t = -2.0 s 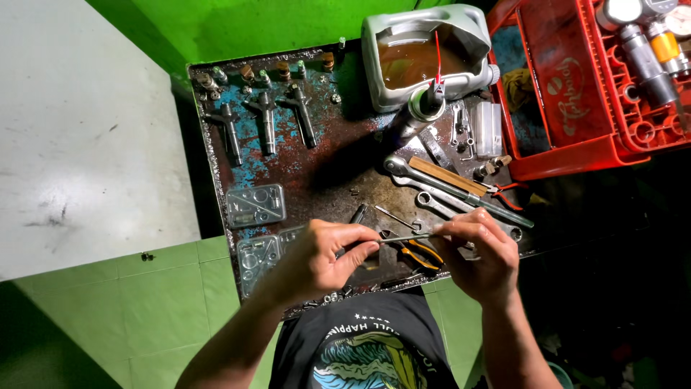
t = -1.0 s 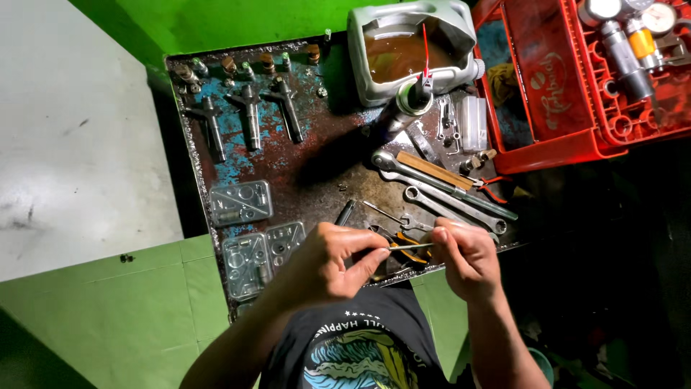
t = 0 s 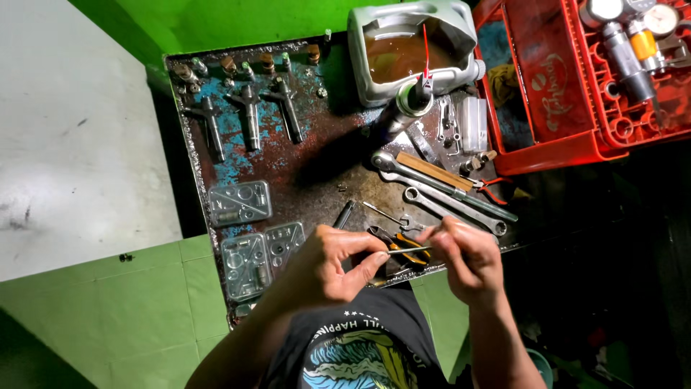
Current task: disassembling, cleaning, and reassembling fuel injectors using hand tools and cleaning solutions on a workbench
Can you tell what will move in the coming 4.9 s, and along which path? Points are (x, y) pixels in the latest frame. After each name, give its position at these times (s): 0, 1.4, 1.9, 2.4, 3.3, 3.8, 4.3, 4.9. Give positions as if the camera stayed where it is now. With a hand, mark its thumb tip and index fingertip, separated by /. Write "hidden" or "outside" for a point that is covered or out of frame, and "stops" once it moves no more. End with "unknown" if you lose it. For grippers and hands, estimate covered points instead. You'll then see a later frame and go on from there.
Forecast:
small piece of sandpaper: hidden (384, 281) hidden hidden hidden (365, 278) (364, 281) (362, 284)
left hand: (383, 255)/(389, 265) (390, 266)/(389, 276) (397, 267)/(399, 274) (396, 265)/(396, 273) (374, 258)/(369, 270) (370, 263)/(368, 273) stops
right hand: (442, 235)/(437, 264) (440, 239)/(440, 272) (433, 252)/(432, 278) (432, 247)/(427, 270) (444, 232)/(441, 264) (444, 242)/(443, 267) (445, 247)/(433, 265) (436, 258)/(434, 255)

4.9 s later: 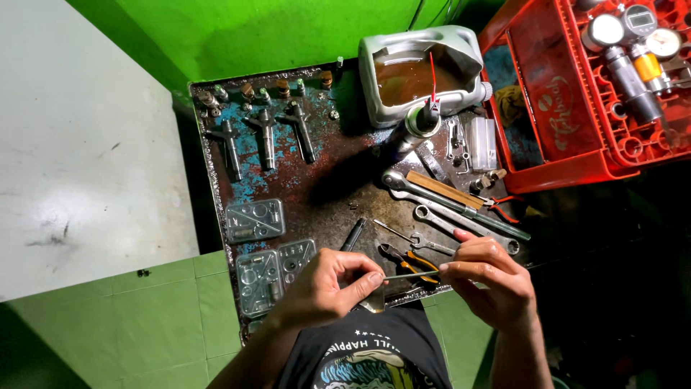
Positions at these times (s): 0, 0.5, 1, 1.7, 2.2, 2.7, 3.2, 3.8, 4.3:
small piece of sandpaper: (374, 298) (378, 302) (378, 294) (382, 297) (387, 297) stops
left hand: (382, 280)/(379, 293) (387, 285)/(385, 294) (385, 276)/(382, 286) (387, 277)/(384, 289) (394, 277)/(391, 289) (401, 282)/(398, 294) (398, 282)/(397, 292) (392, 277)/(389, 288) (397, 277)/(391, 291)
right hand: (446, 273)/(444, 270) (449, 281)/(449, 287) (458, 257)/(449, 272) (440, 272)/(444, 278) (435, 272)/(431, 276) (432, 270)/(430, 290) (445, 259)/(449, 291) (443, 267)/(428, 257) (457, 259)/(444, 233)

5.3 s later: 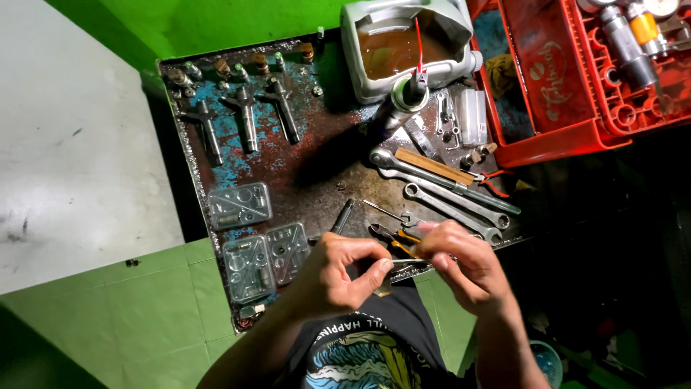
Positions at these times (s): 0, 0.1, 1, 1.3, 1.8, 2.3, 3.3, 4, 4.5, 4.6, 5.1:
right hand: (437, 258)/(416, 257) (429, 258)/(428, 266) (450, 251)/(448, 279) (450, 248)/(450, 275) (436, 258)/(436, 267) (426, 259)/(417, 260) (437, 250)/(440, 281) (446, 252)/(442, 271) (440, 249)/(443, 278) (434, 252)/(425, 264) (426, 242)/(424, 271)

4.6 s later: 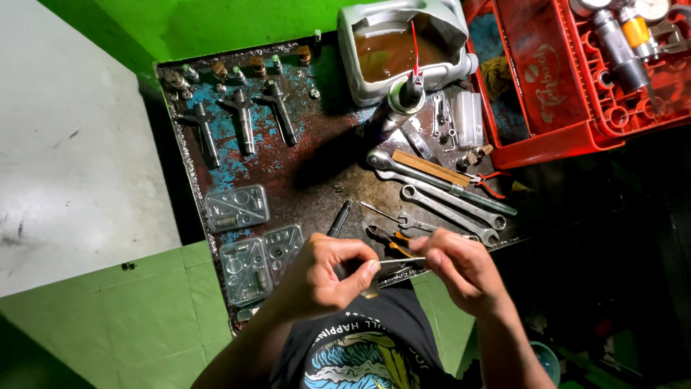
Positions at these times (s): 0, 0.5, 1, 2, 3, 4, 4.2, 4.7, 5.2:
thin metal valve rod: (403, 259) (405, 259) (404, 262) (407, 260) (436, 260) (478, 194) (474, 96) (442, 75) (417, 57)
dark fuel injector body: (338, 221) (338, 221) (338, 221) (338, 221) (338, 221) (338, 221) (338, 221) (336, 221) (361, 229)
small piece of sandpaper: (370, 287) (378, 289) (379, 288) (372, 288) (415, 284) hidden hidden hidden hidden
left hand: (378, 268)/(372, 280) (386, 263)/(388, 277) (386, 265)/(390, 278) (377, 263)/(379, 277) (418, 262)/(422, 274) (434, 211)/(419, 189) (379, 204)/(384, 209) (337, 234)/(332, 220) (358, 219)/(358, 220)
right hand: (432, 253)/(423, 264) (424, 243)/(422, 271) (424, 250)/(419, 270) (431, 253)/(429, 271) (449, 259)/(448, 264) (484, 200)/(471, 193) (480, 104)/(461, 97) (406, 58)/(409, 62) (417, 63)/(415, 68)

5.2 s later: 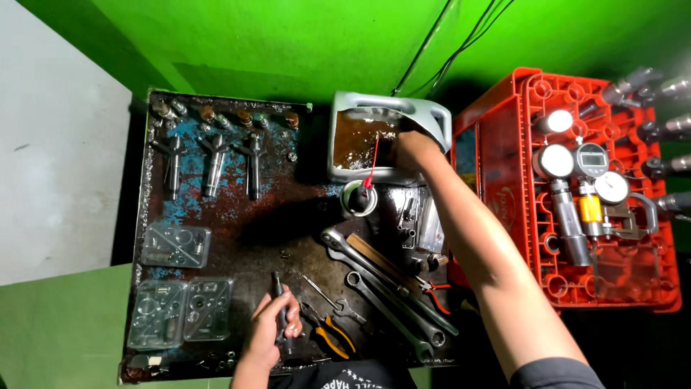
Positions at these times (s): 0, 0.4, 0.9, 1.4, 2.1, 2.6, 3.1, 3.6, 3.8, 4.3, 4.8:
thin metal valve rod: (393, 156) (384, 139) (440, 188) (325, 310) (281, 323) (233, 317) (236, 287) stops
dark fuel injector body: (282, 311) (275, 327) (264, 338) (249, 340) (214, 347) (200, 307) (196, 286) (195, 290) (194, 293) (189, 293) (181, 291)
aerosol spray can with red straw: (357, 200) (357, 200) (357, 200) (357, 200) (357, 200) (357, 200) (286, 330) (270, 353) (269, 355) (266, 359) (266, 362)
left hand: (289, 296)/(289, 296) (287, 302)/(289, 315) (288, 307)/(298, 311) (292, 323)/(298, 288) (264, 324)/(269, 298) (238, 280)/(251, 270) (237, 256)/(253, 255) (237, 261)/(249, 255) (237, 262)/(249, 257) (236, 264)/(241, 259) (239, 274)/(241, 267)
right hand: (398, 158)/(398, 160) (401, 153)/(396, 147) (436, 183)/(437, 189) (341, 336)/(337, 330) (295, 348)/(295, 344) (329, 231)/(398, 208) (285, 329)/(297, 286) (235, 370)/(262, 329) (233, 372)/(261, 329) (232, 371)/(257, 333) (236, 378)/(261, 335)

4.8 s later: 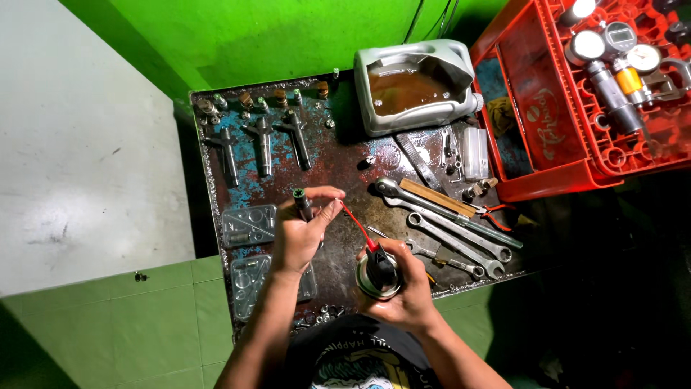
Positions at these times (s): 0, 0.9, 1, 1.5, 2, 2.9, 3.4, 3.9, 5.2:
thin metal valve rod: (337, 222) (335, 220) (329, 223) (338, 247) (378, 235) hidden hidden hidden hidden
dark fuel injector body: (307, 214) (288, 217) (286, 221) (299, 242) (310, 241) (340, 259) (343, 261) (343, 259) (300, 252)
aerosol spray can with red straw: (379, 274) (411, 231) (432, 179) (406, 144) stops
left hand: (338, 204)/(338, 198) (314, 198)/(310, 198) (307, 203)/(308, 203) (321, 215)/(314, 218) (341, 229)/(333, 230) (352, 257)/(355, 253) (344, 261)/(352, 256) (352, 261)/(354, 250) (302, 243)/(299, 222)
right hand: (359, 291)/(372, 249) (440, 203)/(408, 198) (441, 170)/(436, 152) (388, 156)/(447, 135) (383, 246)/(384, 240) (362, 243)/(376, 257) (361, 254)/(361, 252) (358, 255)/(361, 245) (432, 250)/(433, 247)

